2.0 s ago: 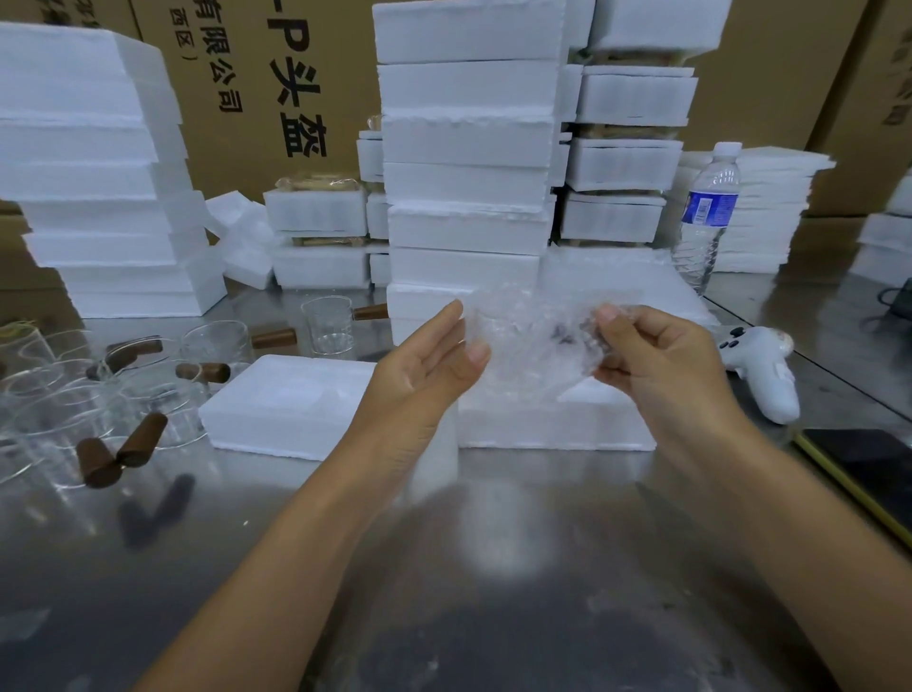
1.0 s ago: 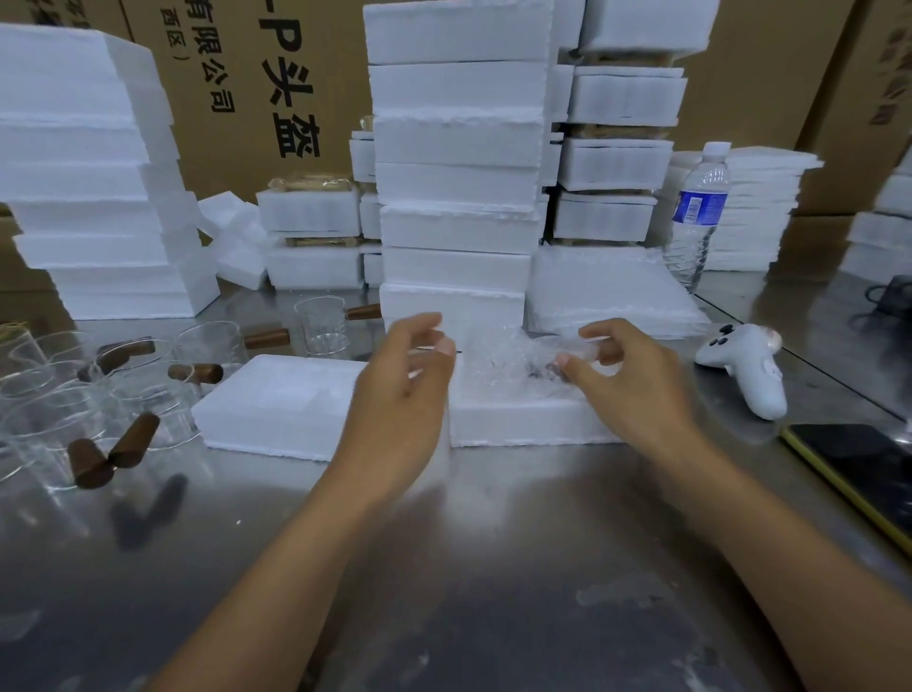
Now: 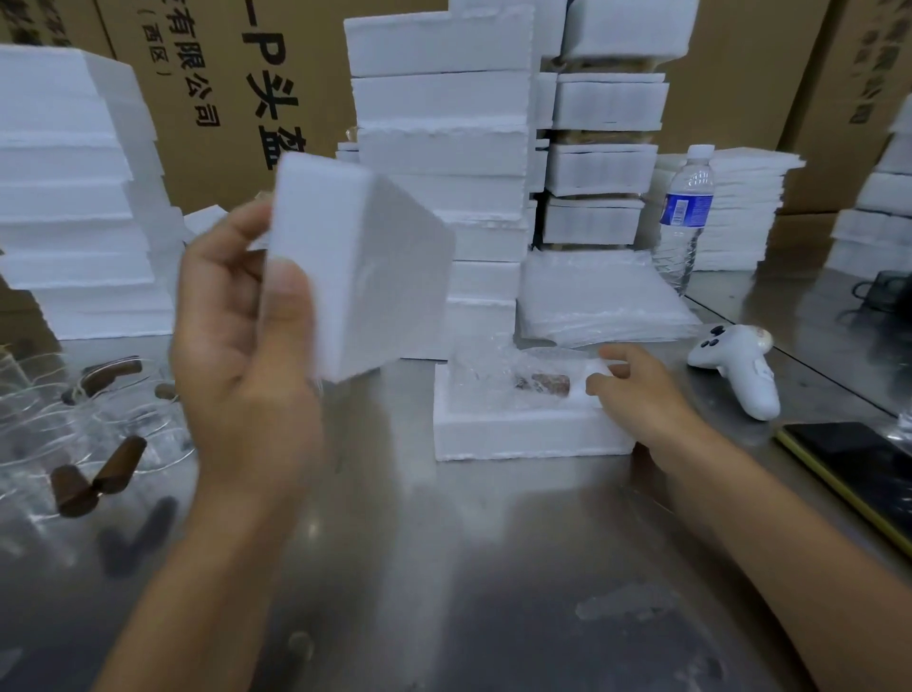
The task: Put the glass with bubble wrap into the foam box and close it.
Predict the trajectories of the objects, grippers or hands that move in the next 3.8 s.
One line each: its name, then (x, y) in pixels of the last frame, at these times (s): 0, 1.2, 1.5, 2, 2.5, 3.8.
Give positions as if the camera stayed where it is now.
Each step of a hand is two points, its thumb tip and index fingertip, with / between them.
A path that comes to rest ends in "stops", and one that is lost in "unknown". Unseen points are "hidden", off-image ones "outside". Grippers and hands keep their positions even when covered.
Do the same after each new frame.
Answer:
white foam box base: (532, 421) (494, 449) (494, 449) (498, 453) (495, 453) (466, 400)
white foam box lid: (356, 268) (488, 362) (489, 371) (496, 382) (494, 379) (458, 338)
left hand: (284, 254)/(278, 200) (379, 342)/(392, 313) (390, 358)/(374, 308) (390, 357)/(393, 328) (401, 353)/(394, 325) (396, 332)/(385, 304)
right hand: (586, 374)/(591, 343) (575, 328)/(565, 334) (573, 328)/(559, 344) (570, 346)/(554, 350) (555, 353)/(536, 371) (525, 332)/(510, 335)

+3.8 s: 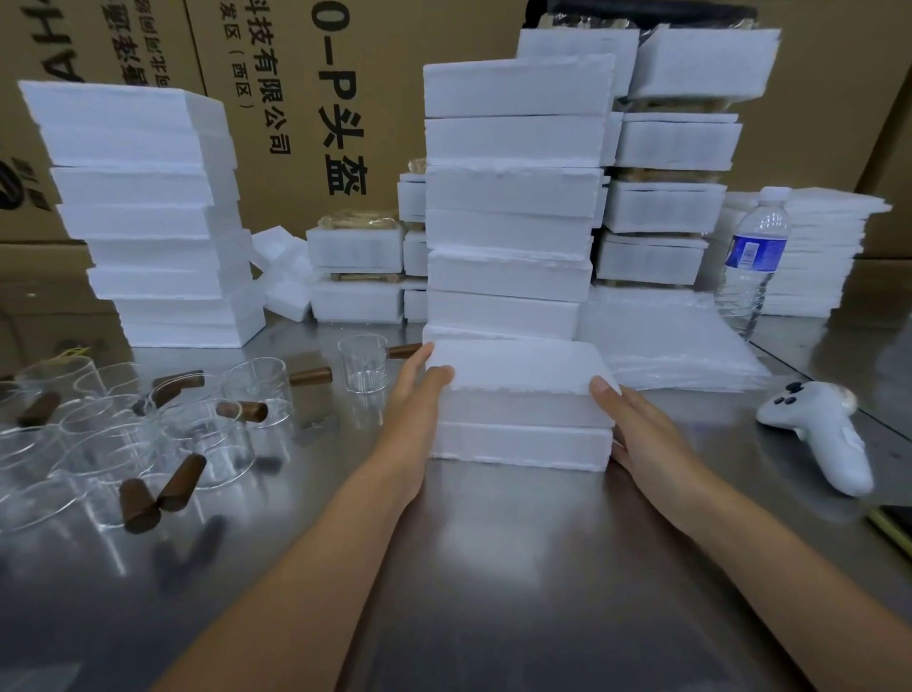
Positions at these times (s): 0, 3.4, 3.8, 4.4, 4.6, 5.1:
white foam box base: (520, 444) hidden hidden (525, 420) stops
white foam box lid: (124, 107) hidden hidden hidden (447, 312) (579, 432)
white foam box base: (135, 148) hidden hidden hidden (361, 395) (572, 533)

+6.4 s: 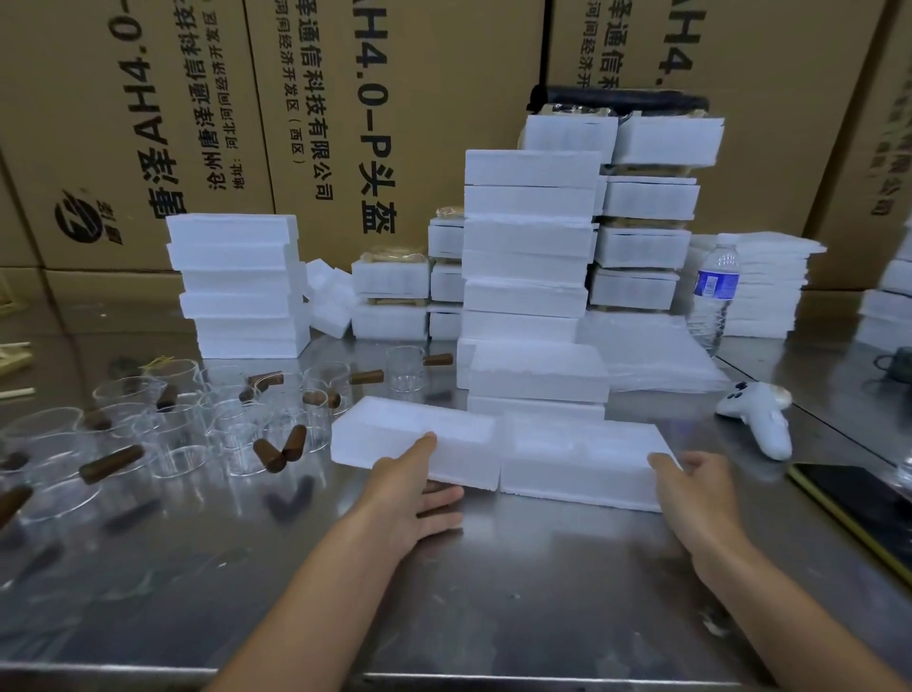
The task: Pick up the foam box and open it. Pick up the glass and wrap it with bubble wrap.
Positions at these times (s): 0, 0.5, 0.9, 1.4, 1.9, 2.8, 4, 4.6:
glass cup with wooden handle: (406, 370) (406, 370) (406, 370) (405, 365) (397, 320) (481, 344) (457, 336) (383, 312)
clear bubble wrap sheet: hidden hidden hidden hidden hidden (636, 339) (635, 345) (495, 357)
left hand: (439, 432)/(434, 453) (413, 426)/(420, 429) (490, 418)/(478, 423) (463, 432)/(467, 439) (468, 395)/(477, 419) (472, 335)/(486, 328) (453, 325)/(464, 323) (371, 313)/(405, 305)
right hand: (651, 450)/(672, 449) (637, 421)/(669, 389) (422, 340)/(419, 305) (424, 364)/(422, 361) (395, 326)/(405, 319) (592, 284)/(591, 277) (646, 321)/(643, 328) (500, 398)/(494, 404)

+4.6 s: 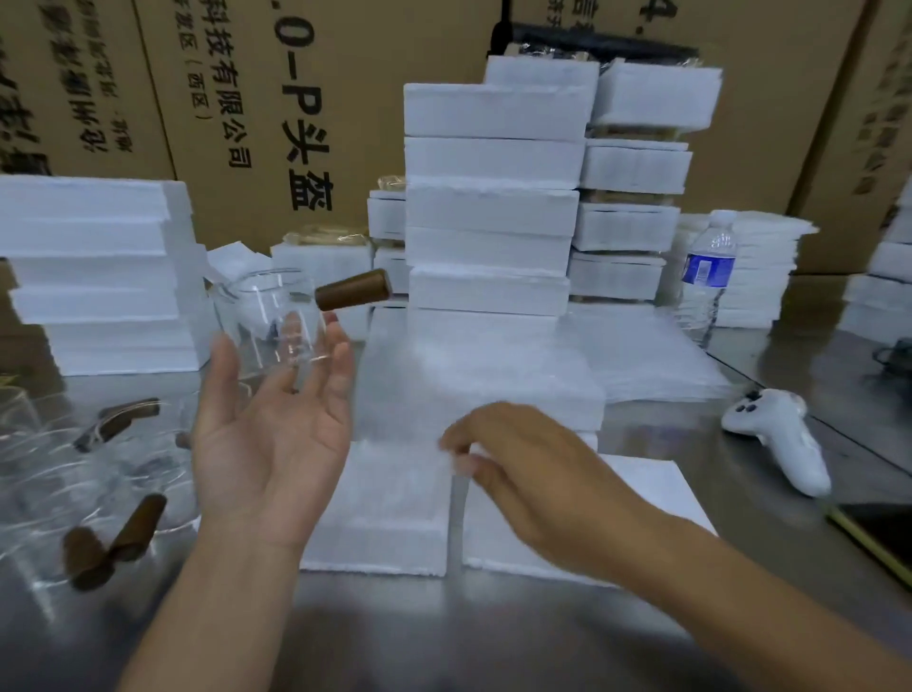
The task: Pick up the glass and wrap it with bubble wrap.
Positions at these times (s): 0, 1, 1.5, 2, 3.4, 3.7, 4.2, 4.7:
glass cup with wooden handle: (268, 320) (519, 362) (582, 320) (630, 298) (511, 381) (505, 381) (503, 397) (551, 354)
clear bubble wrap sheet: (449, 382) (444, 439) (444, 439) (444, 442) (452, 455) (451, 453) (439, 422) (494, 365)
left hand: (234, 324)/(309, 306) (547, 441)/(485, 370) (556, 464)/(520, 443) (485, 415)/(485, 444) (536, 432)/(496, 458) (500, 420)/(488, 434) (553, 442)/(541, 433) (609, 476)/(604, 454)
right hand: (456, 451)/(449, 453) (582, 386)/(568, 368) (632, 368)/(619, 347) (636, 355)/(626, 342) (573, 411)/(552, 387) (564, 420)/(541, 402) (534, 438)/(537, 457) (539, 455)/(564, 462)

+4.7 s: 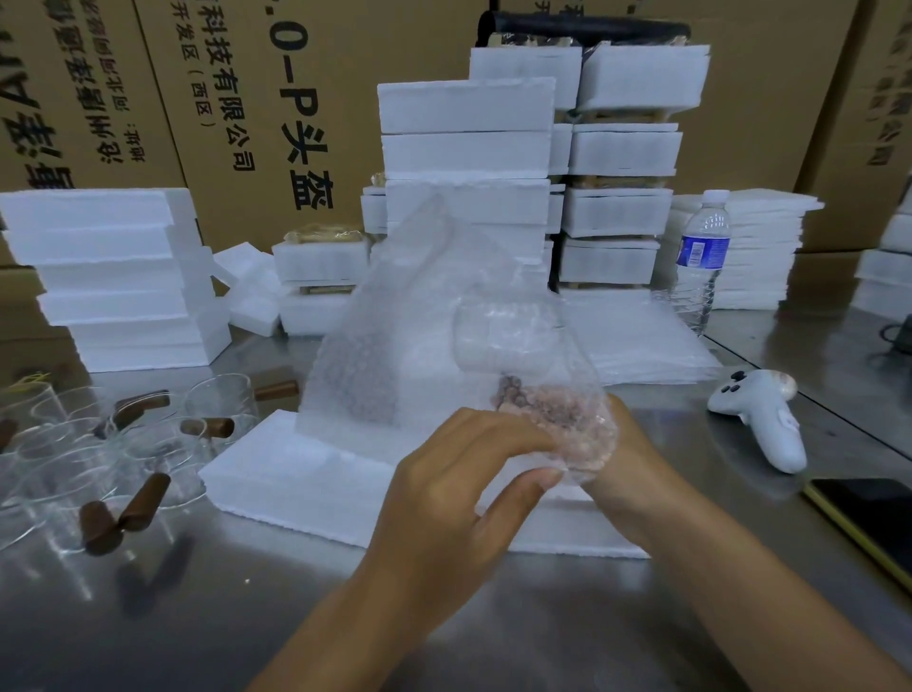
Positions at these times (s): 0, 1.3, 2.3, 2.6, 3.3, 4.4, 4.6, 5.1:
glass cup with wooden handle: (506, 338) (429, 391) (460, 417) (492, 433) (439, 401) (477, 434) (475, 439) (471, 441)
clear bubble wrap sheet: (449, 350) (464, 409) (508, 364) (557, 378) (465, 320) (485, 377) (492, 386) (501, 395)
left hand: (547, 448)/(548, 429) (398, 368)/(438, 349) (457, 391)/(478, 364) (550, 495)/(496, 363) (465, 406)/(431, 349) (514, 452)/(500, 392) (515, 461)/(497, 409) (522, 448)/(506, 374)
right hand: (494, 433)/(515, 437) (522, 374)/(508, 414) (619, 323)/(610, 329) (646, 306)/(631, 301) (530, 380)/(513, 397) (530, 367)/(520, 373) (528, 389)/(512, 401) (485, 425)/(469, 418)

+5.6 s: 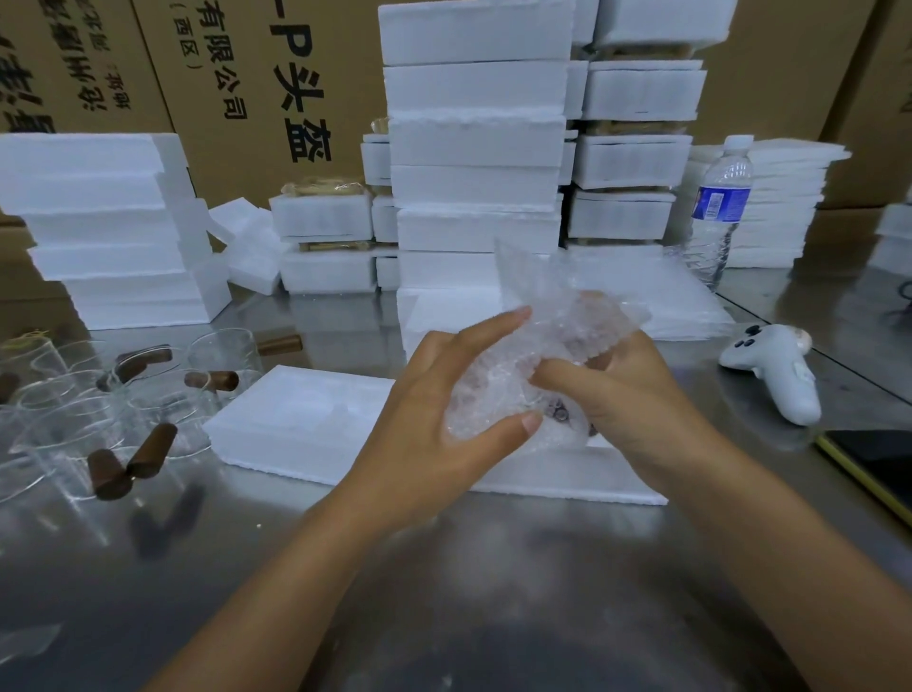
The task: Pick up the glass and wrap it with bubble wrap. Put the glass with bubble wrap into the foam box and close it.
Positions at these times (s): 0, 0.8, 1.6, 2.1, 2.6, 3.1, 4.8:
white foam box lid: (306, 425) (306, 425) (306, 425) (306, 425) (306, 425) (306, 425) (467, 344)
glass cup with wooden handle: (499, 392) (499, 402) (475, 379) (464, 357) (476, 366) (493, 394) (483, 439)
clear bubble wrap sheet: (530, 357) (513, 391) (478, 379) (474, 356) (490, 366) (504, 394) (497, 439)
left hand: (547, 411)/(535, 306) (551, 435)/(525, 352) (540, 409)/(483, 330) (521, 384)/(445, 305) (513, 374)/(456, 323) (437, 332)/(445, 334) (364, 344)/(385, 309)
right hand: (520, 366)/(521, 312) (531, 340)/(537, 318) (517, 345)/(507, 385) (541, 324)/(530, 331) (555, 353)/(545, 362) (555, 386)/(557, 390) (626, 268)/(575, 301)

